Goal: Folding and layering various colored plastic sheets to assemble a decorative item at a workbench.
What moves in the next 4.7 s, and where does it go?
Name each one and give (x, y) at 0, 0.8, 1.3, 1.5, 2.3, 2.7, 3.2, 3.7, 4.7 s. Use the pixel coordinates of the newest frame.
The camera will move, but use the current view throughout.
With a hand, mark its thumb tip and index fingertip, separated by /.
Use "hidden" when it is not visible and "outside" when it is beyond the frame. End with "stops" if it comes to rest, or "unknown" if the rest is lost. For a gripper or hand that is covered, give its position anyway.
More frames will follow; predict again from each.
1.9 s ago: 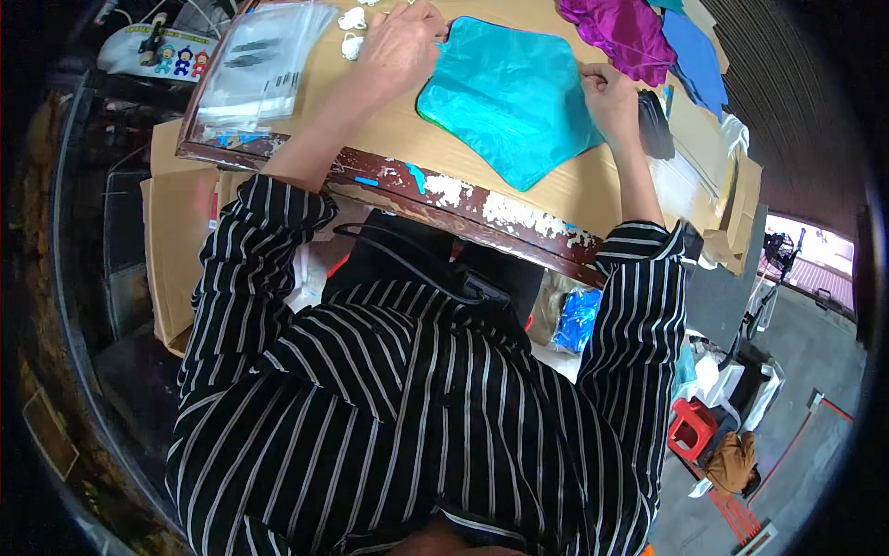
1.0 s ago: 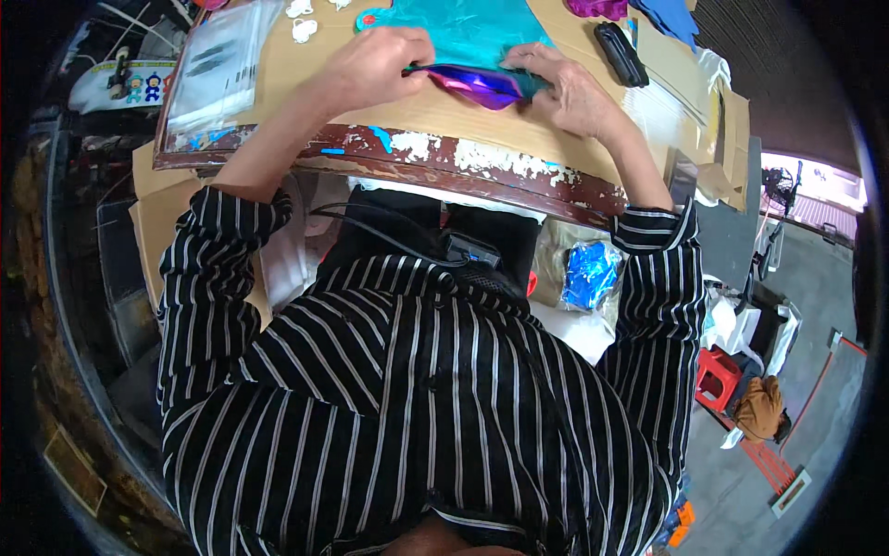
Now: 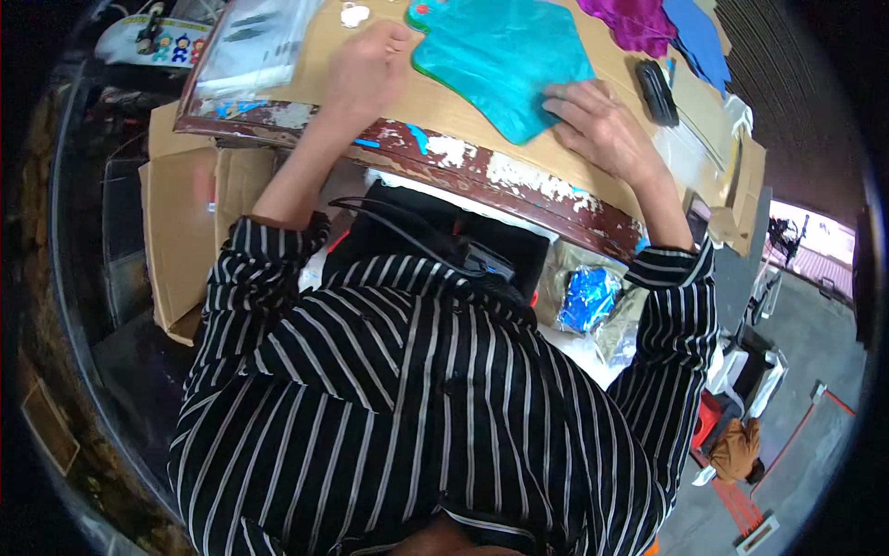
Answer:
left hand: (396, 50)/(403, 36) (407, 69)/(421, 46) (416, 80)/(425, 64) (442, 95)/(450, 81) (469, 101)/(466, 92) (468, 108)/(466, 100) (454, 5)/(456, 1) outside outside
right hand: (563, 127)/(553, 105) (567, 124)/(559, 107) (568, 116)/(560, 99) (600, 71)/(596, 55) (597, 68)/(597, 60) (601, 70)/(600, 63) (627, 104)/(622, 98) (606, 129)/(584, 124) (603, 122)/(592, 110)

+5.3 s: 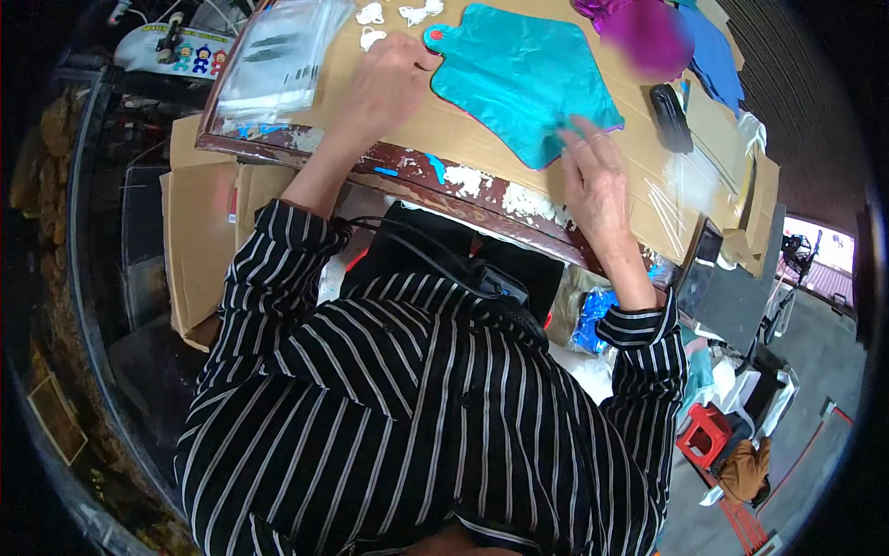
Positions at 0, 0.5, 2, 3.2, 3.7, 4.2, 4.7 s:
stack of teal and pink foil balloon sheets: (525, 79) (525, 79) (523, 75) (518, 97) (514, 94) (516, 110) (517, 97)
left hand: (427, 63)/(431, 63) (419, 68)/(432, 64) (450, 109)/(464, 70) (435, 105)/(428, 99) (437, 98)/(423, 96) (442, 120)/(431, 104) (446, 104)/(425, 101)
right hand: (577, 152)/(570, 125) (621, 128)/(628, 101) (576, 137)/(573, 127) (567, 155)/(575, 151) (573, 162)/(577, 151) (579, 174)/(583, 166) (576, 162)/(584, 162)

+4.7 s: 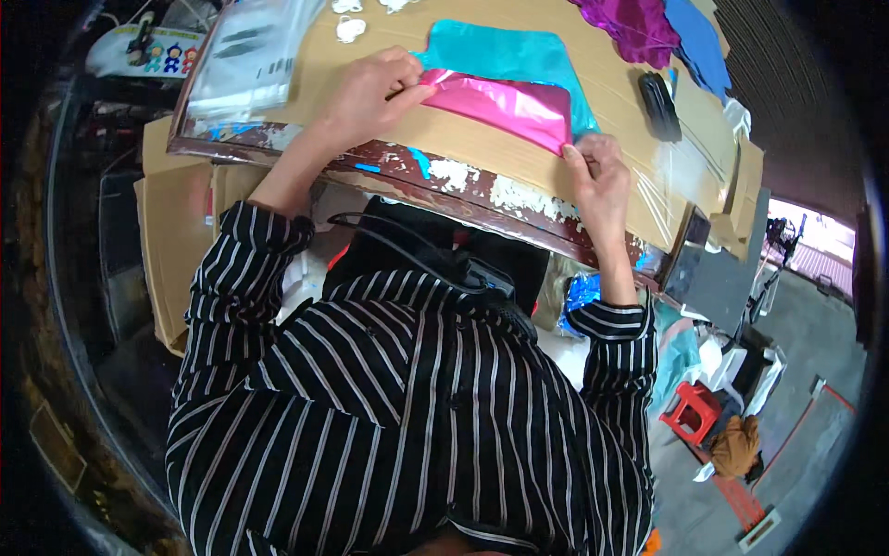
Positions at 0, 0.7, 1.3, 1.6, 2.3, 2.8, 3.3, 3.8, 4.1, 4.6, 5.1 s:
stack of teal and pink foil balloon sheets: (503, 86) (500, 80) (507, 78) (505, 79) (507, 82) (512, 88) (526, 93) (522, 92) stops
left hand: (428, 94)/(405, 92) (424, 87)/(399, 89) (424, 88)/(400, 86) (420, 77)/(407, 72) (487, 110)/(515, 94) (490, 114)/(527, 100) (503, 121)/(540, 109) (502, 123)/(534, 111) (500, 125)/(531, 112) (501, 123)/(530, 111) (508, 123)/(533, 112)
right hand: (563, 151)/(571, 151) (563, 144)/(578, 146) (489, 172)/(533, 113) (509, 181)/(554, 125) (545, 114)/(563, 84) (546, 49)/(559, 34) (570, 96)/(595, 101) (571, 104)/(579, 90) (573, 98)/(583, 88) (578, 98)/(581, 93) (567, 110)/(589, 107)

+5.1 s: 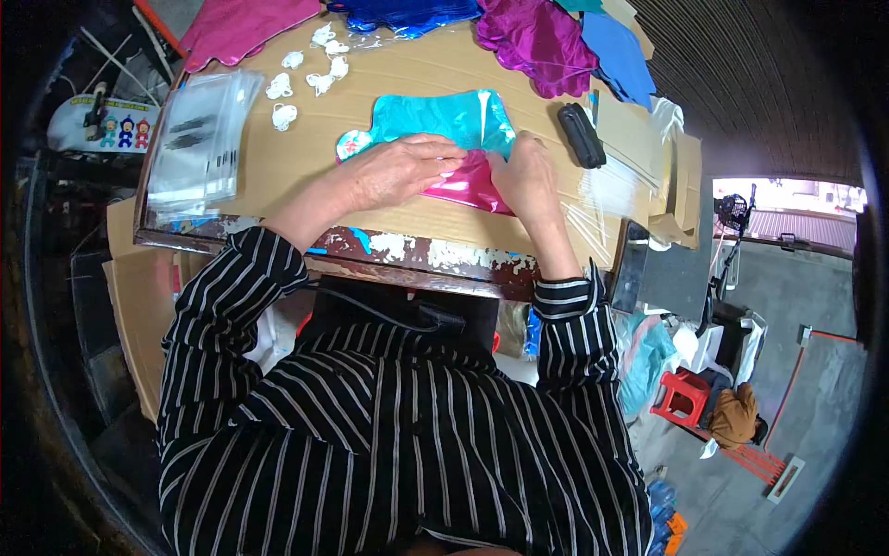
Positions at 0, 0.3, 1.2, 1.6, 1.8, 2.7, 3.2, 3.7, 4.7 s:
stack of teal and pink foil balloon sheets: (443, 147) (444, 148) (444, 158) (441, 162) (458, 151) (455, 178) (452, 173) (443, 138) (442, 140)
left hand: (435, 182)/(457, 167) (438, 182)/(459, 166) (433, 181)/(446, 170) (437, 181)/(439, 151) (431, 176)/(422, 132) (369, 225)/(350, 191) (382, 152)/(353, 126) (371, 127)/(343, 128) (358, 157)/(362, 149)
right hand: (490, 157)/(511, 149) (483, 155)/(501, 142) (484, 175)/(478, 169) (482, 179)/(476, 166) (499, 135)/(501, 123) (512, 116)/(523, 104) (498, 130)/(514, 117) (508, 110)/(515, 96) (517, 108)/(523, 102)

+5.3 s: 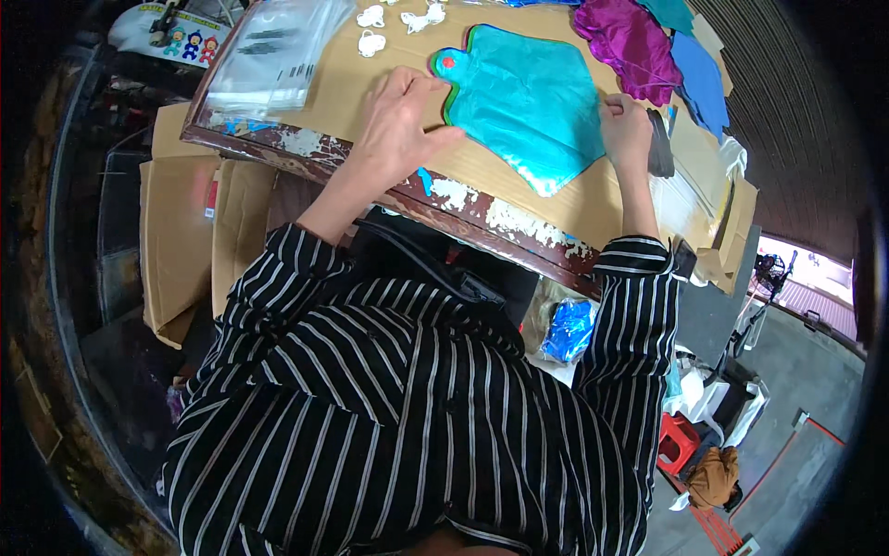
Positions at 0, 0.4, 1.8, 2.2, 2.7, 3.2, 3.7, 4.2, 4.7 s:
left hand: (454, 127)/(444, 86) (457, 131)/(449, 89) (457, 136)/(443, 88) (457, 104)/(444, 73) (444, 38)/(450, 32) (449, 41)/(459, 35) (440, 43)/(455, 38) (434, 45)/(449, 41) (430, 42)/(446, 37)
right hand: (600, 104)/(606, 98) (599, 99)/(603, 91) (591, 85)/(588, 76) (619, 98)/(615, 87) (621, 158)/(608, 153) (621, 161)/(600, 159) (619, 156)/(599, 154) (617, 154)/(597, 153) (607, 158)/(586, 156)

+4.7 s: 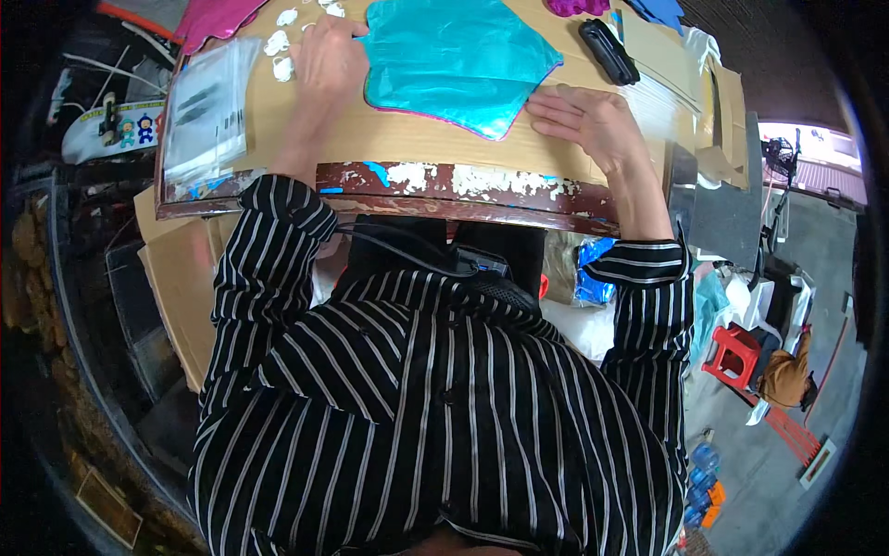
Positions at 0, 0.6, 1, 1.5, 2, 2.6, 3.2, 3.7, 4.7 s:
left hand: (351, 40)/(365, 30) (427, 84)/(432, 72) (437, 119)/(446, 103) (447, 115)/(444, 111) (436, 115)/(437, 106) (385, 111)/(397, 89) (394, 92)/(390, 82) (395, 98)/(390, 69) (382, 106)/(368, 95)
right hand: (564, 89)/(545, 94) (558, 22)/(551, 18) (536, 14)/(530, 15) (550, 25)/(544, 20) (549, 34)/(544, 24) (532, 80)/(507, 69) (540, 96)/(509, 75) (534, 92)/(508, 77) (531, 121)/(537, 119)

